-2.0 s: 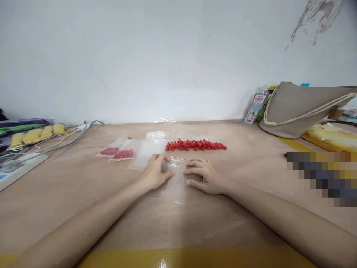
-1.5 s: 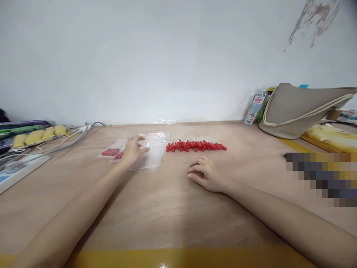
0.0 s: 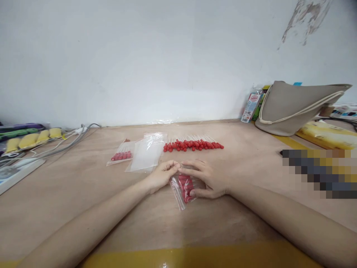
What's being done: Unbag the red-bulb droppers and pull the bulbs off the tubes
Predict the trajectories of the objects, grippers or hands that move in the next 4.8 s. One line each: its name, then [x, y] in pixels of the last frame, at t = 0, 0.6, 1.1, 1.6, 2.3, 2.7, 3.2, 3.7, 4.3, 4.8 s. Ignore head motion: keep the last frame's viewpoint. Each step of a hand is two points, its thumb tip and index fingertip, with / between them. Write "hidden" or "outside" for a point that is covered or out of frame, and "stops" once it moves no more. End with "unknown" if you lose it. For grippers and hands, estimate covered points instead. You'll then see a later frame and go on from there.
clear zip bag for droppers: [187, 189] [195, 173] [199, 182] [201, 186] [200, 178] [198, 176] [197, 176] stops
bunch of red-bulb droppers: hidden hidden hidden hidden [192, 180] [193, 177] [189, 175] [184, 171] [183, 175] [164, 158]
left hand: [183, 165]/[181, 169] [189, 174]/[185, 171] [190, 183]/[187, 178] [185, 176]/[188, 177] [176, 176]/[181, 176] [186, 175]/[190, 179] [192, 179]/[194, 170] [186, 175]/[186, 171] [189, 180]/[188, 174] [164, 160]/[164, 153]
right hand: [192, 195]/[181, 171] [192, 166]/[188, 165] [187, 176]/[185, 179] [189, 175]/[184, 178] [197, 168]/[196, 165] [203, 187]/[200, 173] [201, 184]/[197, 172] [202, 183]/[199, 171] stops

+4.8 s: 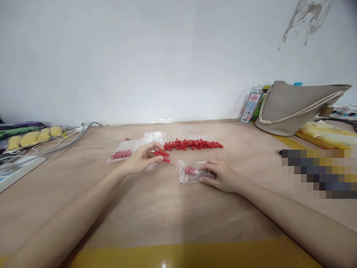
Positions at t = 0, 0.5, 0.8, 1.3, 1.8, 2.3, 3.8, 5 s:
clear zip bag for droppers: [195, 172] [194, 173] [193, 173] [193, 173] [193, 173] [195, 177] [194, 175] [191, 183]
bunch of red-bulb droppers: [163, 156] [164, 134] [171, 142] [167, 143] [167, 144] [167, 144] hidden hidden
small bunch of red-bulb droppers: [191, 171] [191, 171] [191, 171] [191, 171] [191, 171] [191, 176] [187, 138] [187, 140]
left hand: [164, 158]/[163, 152] [163, 132]/[167, 129] [167, 142]/[174, 139] [171, 146]/[170, 142] [178, 171]/[180, 173] [188, 180]/[188, 176] [184, 139]/[190, 138] [186, 180]/[182, 166]
right hand: [201, 181]/[198, 171] [201, 181]/[198, 171] [201, 181]/[199, 171] [202, 181]/[199, 172] [202, 181]/[200, 172] [202, 184]/[200, 176] [202, 184]/[200, 176] [204, 188]/[192, 172]

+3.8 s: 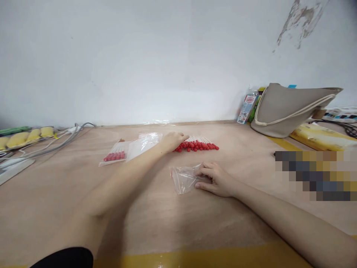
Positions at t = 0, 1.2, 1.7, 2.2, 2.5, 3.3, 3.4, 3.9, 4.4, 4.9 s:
clear zip bag for droppers: [188, 179] [185, 187] [162, 167] [140, 148] stops
clear zip bag for droppers: [116, 153] [116, 153] [116, 154] [117, 155] [108, 129] [192, 184] [191, 181] [193, 182] [192, 186] [192, 188]
bunch of red-bulb droppers: [115, 156] [115, 156] [117, 157] [118, 157] [108, 137] [187, 181] [187, 180] [188, 181] [188, 185] [186, 187]
left hand: [180, 141]/[186, 140] [181, 183]/[178, 168] unknown
right hand: [197, 187]/[196, 179] [199, 191]/[187, 175] [200, 181]/[191, 171] [199, 182]/[192, 173] [199, 178]/[193, 169] [197, 187]/[190, 174] [197, 185]/[190, 173] [193, 178]/[186, 175] [181, 175]/[180, 177] [182, 176]/[179, 179]

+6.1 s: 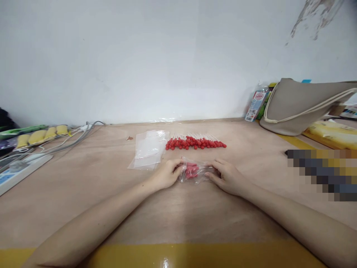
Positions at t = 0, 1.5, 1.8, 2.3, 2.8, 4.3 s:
bunch of red-bulb droppers: [191, 171] [171, 160] [145, 125] [214, 131] [205, 136] [200, 138]
left hand: [185, 167]/[192, 165] [166, 160]/[169, 157] [147, 127]/[147, 124] [212, 132]/[213, 135] [213, 135]/[208, 135] [190, 169]/[190, 165]

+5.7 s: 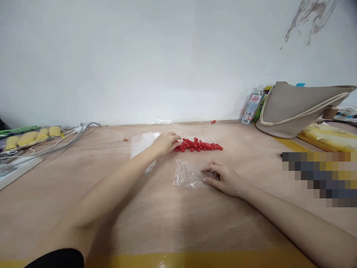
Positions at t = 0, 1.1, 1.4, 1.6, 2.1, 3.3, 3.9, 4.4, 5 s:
clear zip bag for droppers: [190, 174] [148, 168] [145, 154] stops
red dropper bulb: [214, 122] [214, 122] [214, 122] [214, 122] hidden [193, 166] [193, 167] [189, 171] [208, 157]
clear dropper tube: hidden hidden hidden hidden hidden [193, 149] [184, 166] [183, 171] [171, 162]
left hand: [179, 142]/[181, 140] [144, 151]/[152, 154] [143, 140]/[147, 144] [143, 144]/[150, 144] [162, 175]/[170, 174] [166, 172]/[172, 167] [183, 168]/[184, 165] [181, 171]/[180, 173] [165, 165]/[170, 162]
right hand: [205, 180]/[203, 173] [204, 189]/[196, 174] [203, 186]/[196, 174] [209, 155]/[206, 152] [207, 127]/[205, 128] [190, 158]/[190, 165] [186, 169]/[187, 168] [187, 174]/[187, 174] [207, 157]/[203, 155]

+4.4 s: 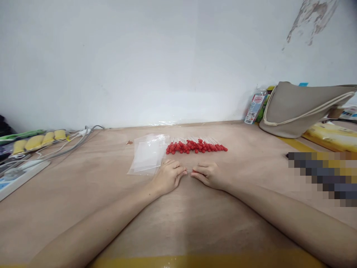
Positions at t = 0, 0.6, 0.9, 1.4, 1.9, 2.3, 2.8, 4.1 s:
red dropper bulb: [194, 172] [212, 158] [224, 156] [220, 157] [217, 158] stops
clear dropper tube: [188, 172] [176, 163] [189, 157] [193, 159] [197, 161] [197, 161] [197, 161] hidden
red dropper bulb: hidden hidden hidden hidden [193, 143] [197, 139] [178, 169] [185, 178]
clear dropper tube: hidden hidden hidden hidden hidden hidden [193, 168] [193, 179]
left hand: [186, 172]/[185, 174] [171, 166]/[175, 163] [185, 162]/[190, 160] [204, 173]/[200, 164] [199, 143]/[197, 141] [201, 136]/[196, 141] [176, 170]/[178, 167] [188, 180]/[185, 183]
right hand: [192, 175]/[192, 175] [212, 158]/[207, 156] [218, 157]/[216, 156] [216, 159]/[211, 157] [224, 148]/[222, 152] [226, 146]/[221, 152] [206, 171]/[203, 158] [197, 180]/[195, 179]

